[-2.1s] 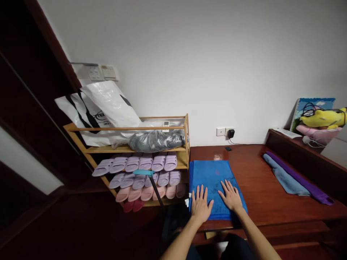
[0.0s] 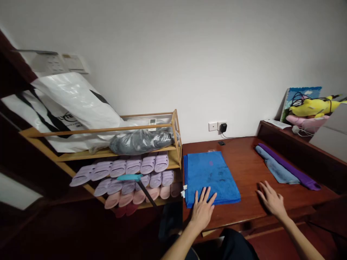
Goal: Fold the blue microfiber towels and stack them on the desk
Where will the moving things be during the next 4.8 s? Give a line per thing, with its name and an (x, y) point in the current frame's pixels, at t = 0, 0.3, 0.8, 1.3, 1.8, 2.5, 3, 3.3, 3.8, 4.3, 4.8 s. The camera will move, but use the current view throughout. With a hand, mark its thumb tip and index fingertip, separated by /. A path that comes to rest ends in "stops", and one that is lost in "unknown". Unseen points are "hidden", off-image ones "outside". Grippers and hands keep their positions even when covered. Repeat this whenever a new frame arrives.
stack of folded bright blue towels: (210, 177) (210, 169) (204, 155) (201, 158) stops
gray-blue HAPPY LIFE towel: (277, 168) (277, 168) (275, 168) (277, 165) (235, 183) (207, 203) (214, 210) (227, 208) (223, 207) (222, 201) (221, 171)
left hand: (213, 206)/(217, 193) (214, 191)/(214, 180) (206, 172)/(207, 164) (207, 185)/(209, 176) (230, 197)/(229, 189) (195, 215)/(192, 202) (219, 205)/(215, 191) (230, 195)/(229, 193) (210, 182)/(210, 184) (200, 175)/(200, 182) (199, 183)/(197, 184)
right hand: (260, 192)/(260, 184) (278, 187)/(281, 182) (278, 180)/(282, 179) (291, 177)/(292, 180) (241, 205)/(239, 202) (226, 187)/(225, 178) (227, 192)/(223, 180) (240, 185)/(234, 183) (234, 193)/(230, 191) (240, 188)/(239, 180) (257, 178)/(249, 171)

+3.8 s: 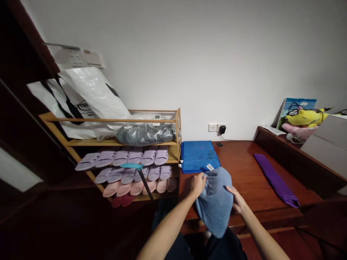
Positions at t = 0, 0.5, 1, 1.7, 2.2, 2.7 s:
gray-blue HAPPY LIFE towel: (216, 200) (215, 195) (216, 167) (212, 187) (222, 194) (223, 194)
left hand: (205, 178)/(205, 180) (197, 171)/(196, 177) (195, 177)/(193, 178) (205, 208)/(202, 193) (197, 224)/(199, 204) (182, 228)/(195, 211)
right hand: (226, 188)/(223, 186) (232, 183)/(231, 177) (248, 176)/(241, 169) (216, 197)/(217, 188) (239, 197)/(238, 188) (247, 200)/(245, 191)

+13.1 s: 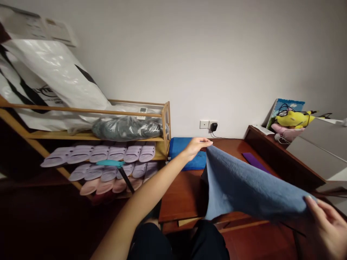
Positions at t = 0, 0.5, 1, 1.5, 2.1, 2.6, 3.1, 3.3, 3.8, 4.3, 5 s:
stack of folded bright blue towels: (184, 152) (184, 152) (184, 152) (184, 152) (184, 152) (184, 152) (184, 152) (184, 152) (184, 152) (180, 141) (180, 149)
gray-blue HAPPY LIFE towel: (244, 189) (213, 190) (198, 179) (195, 180) (195, 178) (184, 199) (186, 223) (192, 196) (192, 185) (188, 185) (189, 197)
left hand: (214, 144)/(212, 144) (181, 145)/(180, 138) (167, 142)/(168, 140) (163, 139)/(165, 138) (159, 140)/(156, 144) (128, 163)/(129, 163) (149, 167)/(148, 169) (163, 164)/(160, 168) (169, 157)/(167, 161) (183, 165)/(182, 159) (182, 179)/(182, 170)

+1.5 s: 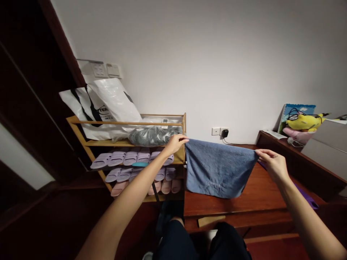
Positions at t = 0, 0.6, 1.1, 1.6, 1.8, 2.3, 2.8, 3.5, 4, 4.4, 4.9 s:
stack of folded bright blue towels: (201, 149) (201, 149) (201, 149) (201, 149) (201, 149) (201, 149) (201, 149) (205, 161) (207, 172) (205, 157) (205, 157)
gray-blue HAPPY LIFE towel: (218, 168) (218, 166) (216, 173) (213, 202) (213, 188) (210, 185) (206, 186) (208, 196) (210, 206) (211, 207) (214, 202)
left hand: (189, 141)/(190, 140) (188, 140)/(186, 144) (181, 150)/(176, 152) (181, 161)/(179, 164) (188, 162)/(184, 166) (188, 160)/(186, 163) (200, 167)/(198, 161) (201, 179)/(200, 171) (202, 196)/(202, 184) (191, 196)/(192, 189) (187, 195)/(181, 194)
right hand: (256, 152)/(256, 151) (260, 151)/(263, 150) (272, 159)/(274, 158) (248, 161)/(250, 162) (237, 160)/(240, 162) (227, 159)/(228, 161) (212, 167)/(213, 162) (216, 179)/(218, 172) (221, 196)/(222, 186) (233, 197)/(232, 192) (241, 197)/(244, 199)

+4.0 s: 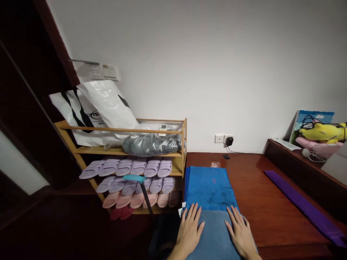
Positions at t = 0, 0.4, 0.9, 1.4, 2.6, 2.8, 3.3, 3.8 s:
stack of folded bright blue towels: (210, 190) (207, 170) stops
gray-blue HAPPY LIFE towel: (213, 236) (214, 237) (218, 237) (221, 239) (209, 203) stops
left hand: (203, 224)/(203, 207) (189, 222)/(191, 212) (184, 229)/(176, 225) (173, 203)/(169, 202) (202, 184)/(200, 175) stops
right hand: (226, 224)/(227, 209) (242, 226)/(239, 217) (253, 233)/(257, 234) (277, 208)/(273, 209) (217, 183)/(219, 177) (218, 185)/(221, 178) (218, 186)/(222, 178) (219, 190)/(222, 182)

